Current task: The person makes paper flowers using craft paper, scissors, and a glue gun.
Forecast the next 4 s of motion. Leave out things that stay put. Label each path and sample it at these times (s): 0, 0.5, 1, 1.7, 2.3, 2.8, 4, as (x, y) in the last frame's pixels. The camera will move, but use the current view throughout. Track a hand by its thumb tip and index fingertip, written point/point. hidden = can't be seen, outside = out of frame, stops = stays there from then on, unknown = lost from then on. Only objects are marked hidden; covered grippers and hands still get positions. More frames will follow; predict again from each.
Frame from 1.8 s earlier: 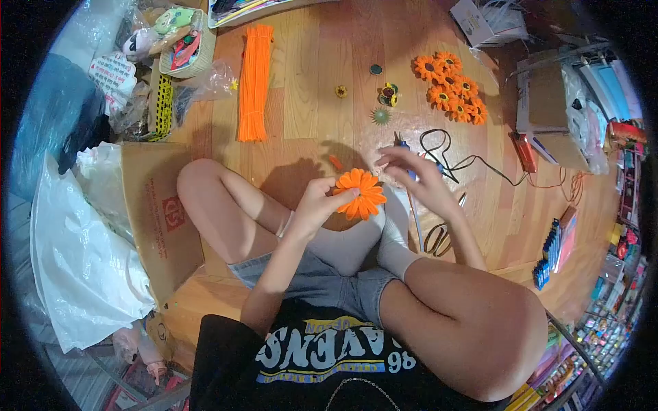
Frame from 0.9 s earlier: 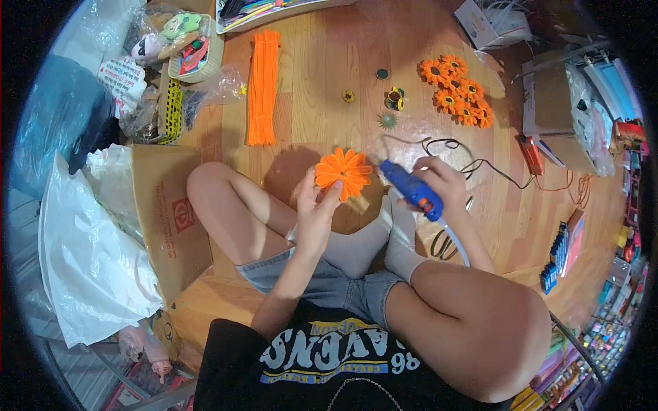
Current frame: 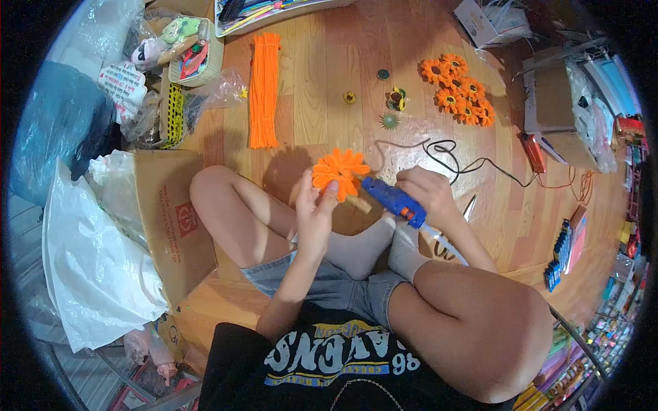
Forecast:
orange pipe-cleaner flower: (340, 174) (305, 181) (331, 193) (351, 209) (354, 209) (362, 209) (351, 197)
blue hot glue gun: (394, 200) (423, 165) stops
small orange petal: (345, 167) (345, 167) (371, 170) (356, 198) (358, 195) hidden hidden
left hand: (336, 183)/(334, 167) (294, 182)/(295, 170) (325, 186)/(328, 180) (349, 201)/(348, 199) (354, 200)/(354, 198) (363, 207)/(363, 200) (350, 190)/(353, 184)
right hand: (394, 204)/(406, 191) (377, 167)/(380, 153) (380, 176)/(378, 168) (370, 201)/(365, 194) (371, 201)/(369, 196) (378, 204)/(369, 175) (365, 199)/(366, 166)

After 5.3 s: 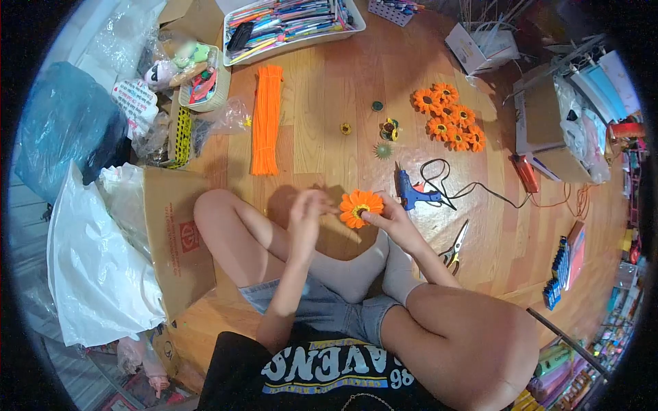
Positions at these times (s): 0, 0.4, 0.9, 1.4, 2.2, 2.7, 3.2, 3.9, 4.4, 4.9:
left hand: (322, 196)/(326, 194) (344, 208)/(343, 205) (366, 217)/(361, 199) (373, 216)/(370, 211) (371, 211)/(372, 208) (366, 213)/(365, 206) (365, 217)/(366, 212) (371, 211)/(371, 204) (372, 215)/(373, 210) (370, 210)/(372, 203)
right hand: (365, 213)/(364, 199) (366, 218)/(360, 208) (395, 196)/(392, 181) (377, 207)/(371, 188) (373, 204)/(367, 206) (381, 206)/(377, 188) (371, 215)/(367, 208) (380, 199)/(376, 189) (375, 209)/(369, 202) (380, 204)/(378, 191)

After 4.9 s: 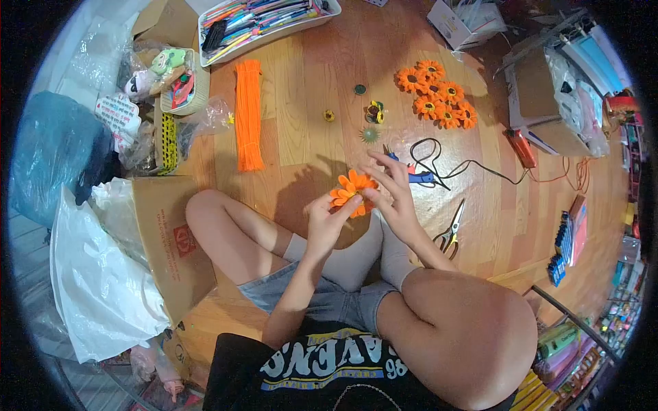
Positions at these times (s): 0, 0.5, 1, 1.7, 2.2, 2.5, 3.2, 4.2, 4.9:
left hand: (356, 198)/(358, 191) (356, 202)/(356, 190) (355, 196)/(355, 188) (367, 201)/(367, 196) (361, 201)/(359, 195) (365, 202)/(363, 190) (367, 204)/(368, 196) (369, 209)/(370, 203) (363, 207)/(367, 199)
right hand: (366, 192)/(362, 178) (363, 195)/(353, 194) (373, 194)/(370, 175) (370, 191)/(366, 190) (378, 185)/(374, 174) (372, 198)/(372, 187) (369, 194)/(365, 191) (367, 196)/(357, 198) (367, 199)/(364, 192)

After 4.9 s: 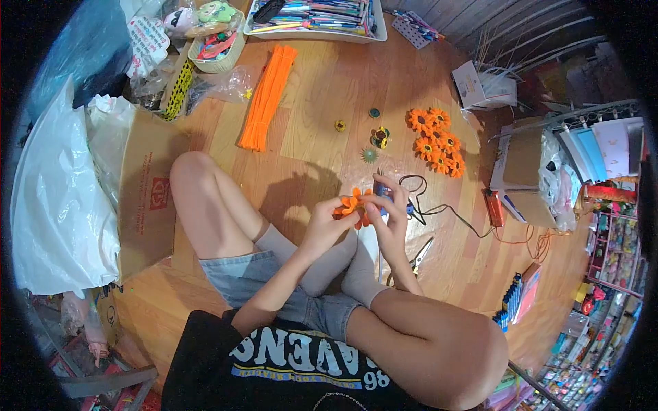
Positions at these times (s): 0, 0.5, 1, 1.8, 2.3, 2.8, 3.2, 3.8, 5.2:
orange pipe-cleaner flower: (356, 208) (355, 205) (358, 216) (358, 207) (358, 213) (356, 205) (359, 207) (356, 211) (340, 204)
left hand: (358, 213)/(363, 207) (359, 207)/(362, 201) (364, 219)/(368, 215) (359, 209)/(361, 203) (361, 213)/(366, 207) (358, 206)/(360, 200) (359, 209)/(359, 200) (361, 213)/(358, 211) (346, 207)/(340, 205)
right hand: (367, 206)/(365, 199) (374, 201)/(372, 188) (367, 207)/(362, 203) (369, 206)/(372, 190) (371, 205)/(366, 201) (379, 199)/(371, 196) (381, 199)/(378, 190) (377, 202)/(383, 186) (362, 199)/(367, 178)

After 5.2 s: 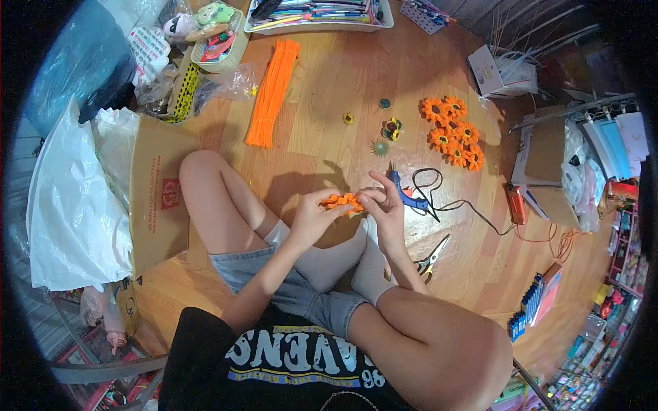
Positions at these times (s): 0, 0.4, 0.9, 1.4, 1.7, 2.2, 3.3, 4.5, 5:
left hand: (349, 205)/(344, 203) (350, 205)/(344, 202) (351, 208)/(343, 201) (352, 202)/(344, 195) (354, 209)/(348, 202) (358, 210)/(350, 203) (353, 209)/(347, 199) (356, 211)/(350, 195) (355, 211)/(347, 181)
right hand: (365, 197)/(371, 175) (366, 196)/(367, 178) (360, 197)/(370, 174) (369, 194)/(373, 177) (367, 195)/(376, 175) (369, 195)/(375, 181) (373, 191)/(381, 176) (374, 196)/(380, 180) (375, 194)/(384, 177)

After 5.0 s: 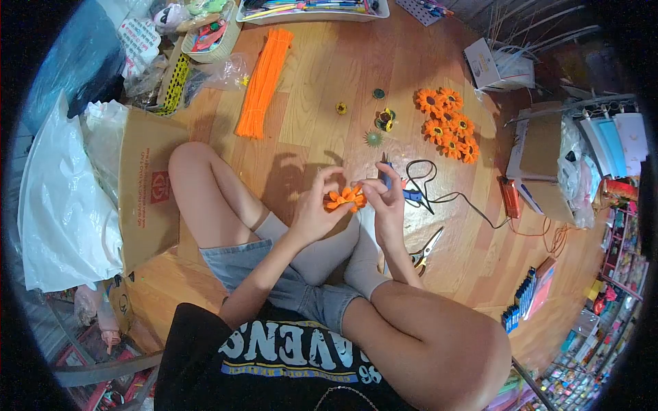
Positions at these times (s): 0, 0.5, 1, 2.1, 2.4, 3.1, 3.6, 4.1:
orange pipe-cleaner flower: (347, 198) (349, 205) (346, 200) (323, 185) (317, 179) (333, 209) (341, 216) (347, 230)
green spiky plastic calyx: (373, 138) (373, 138) (373, 138) (373, 138) (365, 151) (337, 197) (341, 203) (347, 218)
left hand: (348, 203)/(340, 172) (351, 207)/(342, 178) (349, 205)/(338, 160) (326, 183)/(327, 174) (318, 178)/(318, 170) (319, 204)/(321, 197) (321, 210)/(325, 198) (327, 222)/(336, 221)
right hand: (368, 185)/(378, 168) (364, 191)/(369, 174) (363, 192)/(370, 171) (377, 159)/(379, 150) (375, 140)/(375, 132) (345, 200)/(341, 187) (340, 228)/(340, 192) (345, 235)/(347, 206)

